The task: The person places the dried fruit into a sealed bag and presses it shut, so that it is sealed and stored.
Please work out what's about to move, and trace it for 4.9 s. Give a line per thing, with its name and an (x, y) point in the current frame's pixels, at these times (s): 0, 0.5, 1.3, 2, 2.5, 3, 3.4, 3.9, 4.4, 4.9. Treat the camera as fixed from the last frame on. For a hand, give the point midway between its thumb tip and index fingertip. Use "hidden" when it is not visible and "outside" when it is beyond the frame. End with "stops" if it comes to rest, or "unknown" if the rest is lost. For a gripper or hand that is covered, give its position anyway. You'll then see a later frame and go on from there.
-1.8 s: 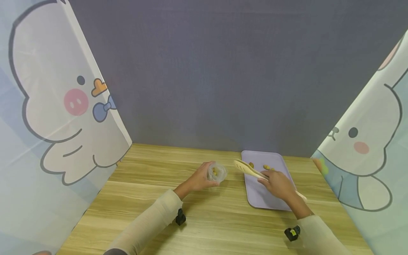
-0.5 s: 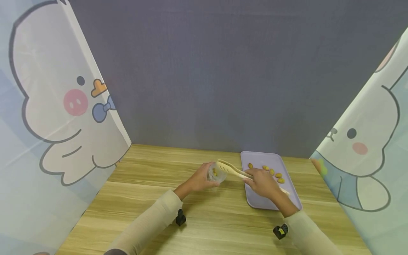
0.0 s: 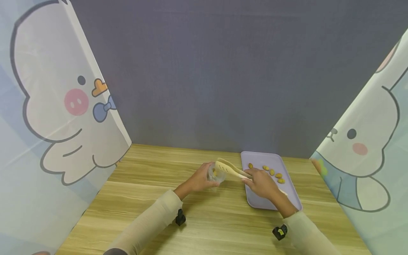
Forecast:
cream plastic tongs: (240, 174) (247, 169) (261, 167) (266, 170) (265, 172) (264, 173) (264, 173) (265, 172) (264, 173) (260, 174)
yellow dried fruit: (251, 166) (251, 166) (251, 166) (251, 166) (251, 166) (251, 166) (249, 167) (249, 166) (247, 167) (242, 166)
right hand: (244, 181) (250, 174) (265, 172) (269, 176) (269, 177) (269, 177) (269, 177) (269, 177) (268, 177) (264, 178)

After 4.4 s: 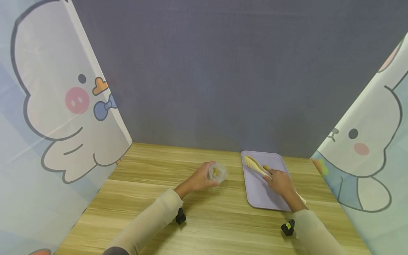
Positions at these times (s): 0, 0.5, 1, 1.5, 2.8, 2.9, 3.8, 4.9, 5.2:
cream plastic tongs: (265, 172) (260, 173) (254, 174) (249, 174) (244, 173) (246, 172) (265, 169) (280, 173) (280, 174)
yellow dried fruit: (247, 166) (243, 166) (234, 166) (228, 167) (220, 172) stops
right hand: (268, 177) (265, 177) (256, 179) (250, 179) (247, 178) (248, 178) (269, 175) (284, 178) (285, 180)

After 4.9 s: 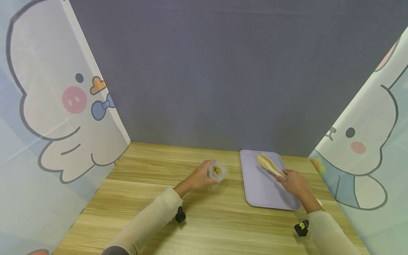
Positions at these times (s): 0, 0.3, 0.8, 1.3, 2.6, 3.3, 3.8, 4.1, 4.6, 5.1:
cream plastic tongs: (278, 172) (279, 173) (278, 173) (279, 172) (275, 173) (267, 173) (258, 174) (254, 174) (249, 174) (243, 175)
yellow dried fruit: hidden hidden hidden (264, 165) (258, 165) (248, 166) (238, 166) (233, 166) (228, 166) (221, 168)
right hand: (283, 177) (284, 179) (284, 179) (285, 178) (279, 178) (270, 178) (261, 179) (257, 179) (251, 179) (246, 180)

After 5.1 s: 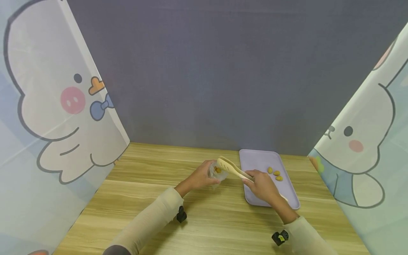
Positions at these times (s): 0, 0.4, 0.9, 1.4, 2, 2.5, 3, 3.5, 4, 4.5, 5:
cream plastic tongs: (242, 174) (240, 174) (247, 172) (261, 172) (274, 172) (280, 175) (283, 176) (282, 176) (282, 176) (280, 175) (274, 174)
yellow dried fruit: (270, 170) (270, 170) (270, 170) (270, 170) (270, 170) (270, 170) (270, 170) (269, 170) (268, 169) (265, 167) (257, 165)
right hand: (245, 179) (243, 179) (250, 178) (265, 178) (278, 178) (285, 179) (289, 182) (288, 182) (289, 184) (285, 180) (278, 178)

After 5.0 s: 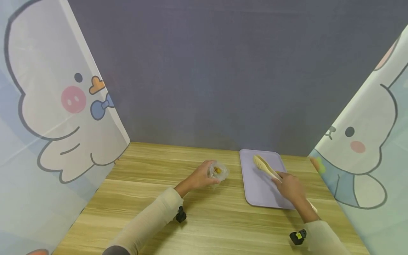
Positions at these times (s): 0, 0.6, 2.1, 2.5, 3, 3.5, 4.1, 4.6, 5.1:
cream plastic tongs: (274, 174) (263, 173) (242, 173) (239, 173) (243, 171) (256, 170) (269, 172) (280, 175) (286, 177)
yellow dried fruit: (258, 166) (246, 164) (221, 165) (219, 170) stops
right hand: (278, 179) (267, 178) (246, 179) (243, 178) (246, 176) (258, 177) (272, 179) (285, 182) (292, 183)

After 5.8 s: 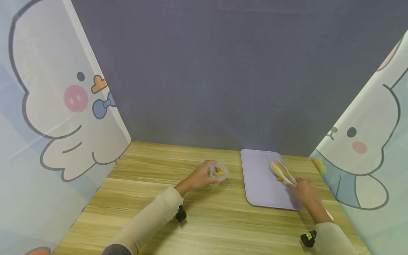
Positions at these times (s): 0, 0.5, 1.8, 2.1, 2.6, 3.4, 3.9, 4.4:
cream plastic tongs: (289, 179) (288, 179) (284, 177) (280, 176) (275, 174) (259, 170) (249, 170) (241, 171)
yellow dried fruit: hidden (277, 174) (269, 170) (264, 169) (259, 168) (243, 164) (232, 165) (221, 169)
right hand: (297, 185) (296, 186) (290, 182) (286, 181) (280, 180) (263, 175) (250, 176) (242, 177)

